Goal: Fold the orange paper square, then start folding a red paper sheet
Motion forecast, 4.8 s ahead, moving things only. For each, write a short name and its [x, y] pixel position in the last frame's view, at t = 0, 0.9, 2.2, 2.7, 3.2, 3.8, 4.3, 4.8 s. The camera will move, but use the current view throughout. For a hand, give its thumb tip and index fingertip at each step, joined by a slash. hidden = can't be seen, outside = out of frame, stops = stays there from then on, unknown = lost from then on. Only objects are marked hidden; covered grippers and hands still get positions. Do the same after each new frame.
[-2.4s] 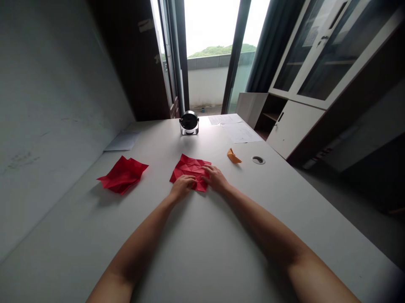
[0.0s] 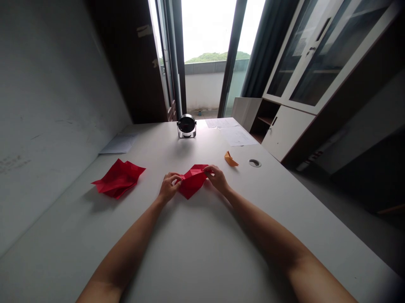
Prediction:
left hand: [181, 181]/[182, 182] [183, 182]/[184, 177] [188, 189]/[189, 179] [186, 187]/[182, 176] [190, 189]/[187, 178] [182, 185]/[178, 175] [188, 189]/[190, 180] [186, 187]/[185, 177]
right hand: [205, 172]/[204, 172] [206, 173]/[206, 171] [194, 187]/[190, 179] [198, 182]/[199, 173] unknown

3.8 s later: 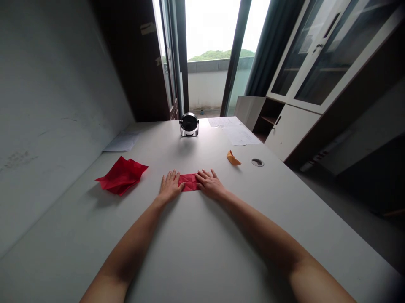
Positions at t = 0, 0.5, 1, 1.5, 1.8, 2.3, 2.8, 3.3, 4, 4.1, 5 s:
creased red paper sheet: [189, 183] [194, 181] [194, 180] [194, 181] [191, 181] [191, 181] [190, 180] [190, 180] [190, 179] [190, 178] [184, 176]
left hand: [184, 183]/[180, 173] [190, 188]/[192, 178] [188, 186]/[187, 175] [188, 186]/[188, 177] [188, 186]/[188, 176] [189, 186]/[194, 182] [189, 187]/[194, 188] [189, 187]/[193, 187] [188, 187]/[192, 180] [188, 187]/[192, 180] [178, 175]/[173, 164]
right hand: [198, 184]/[195, 176] [200, 181]/[199, 174] [205, 175]/[204, 165] [204, 177]/[199, 169] [199, 180]/[196, 180] [200, 182]/[195, 180] [198, 184]/[194, 176] [198, 184]/[193, 177] [199, 182]/[200, 178] [199, 184]/[199, 178] [200, 178]/[201, 178]

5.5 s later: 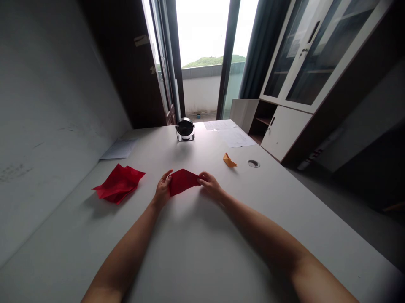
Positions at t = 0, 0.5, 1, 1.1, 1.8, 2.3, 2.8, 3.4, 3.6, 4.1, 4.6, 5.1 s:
creased red paper sheet: [182, 181] [185, 187] [184, 188] [184, 187] [184, 193] [184, 196] [193, 197] [191, 188] [192, 187] [187, 180] [189, 182] [190, 184]
left hand: [171, 176]/[172, 170] [179, 180]/[186, 179] [184, 185]/[187, 181] [184, 185]/[187, 184] [185, 183]/[186, 183] [185, 183]/[187, 185] [189, 188]/[190, 191] [185, 183]/[186, 186] [186, 184]/[186, 186] [181, 181]/[182, 182] stops
right hand: [198, 180]/[200, 180] [197, 182]/[198, 182] [197, 183]/[197, 183] [197, 183]/[197, 182] [195, 185]/[195, 185] [194, 187]/[195, 187] [196, 182]/[197, 183] [196, 182]/[194, 182] [195, 183]/[194, 183] [191, 188]/[189, 182] [196, 180]/[194, 183] [196, 180]/[193, 184]

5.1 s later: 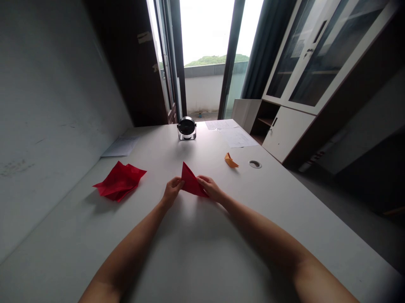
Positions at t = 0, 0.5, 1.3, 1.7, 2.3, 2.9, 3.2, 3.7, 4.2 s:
creased red paper sheet: [191, 183] [192, 184] [192, 189] [191, 187] [191, 186] [191, 187] [192, 187] [191, 190] [191, 193]
right hand: [198, 179]/[195, 183] [197, 181]/[194, 184] [194, 185]/[192, 188] [195, 185]/[193, 187] [195, 184]/[194, 185] [197, 183]/[196, 184] [197, 182]/[197, 183] [194, 187]/[192, 185] [193, 194]/[191, 191]

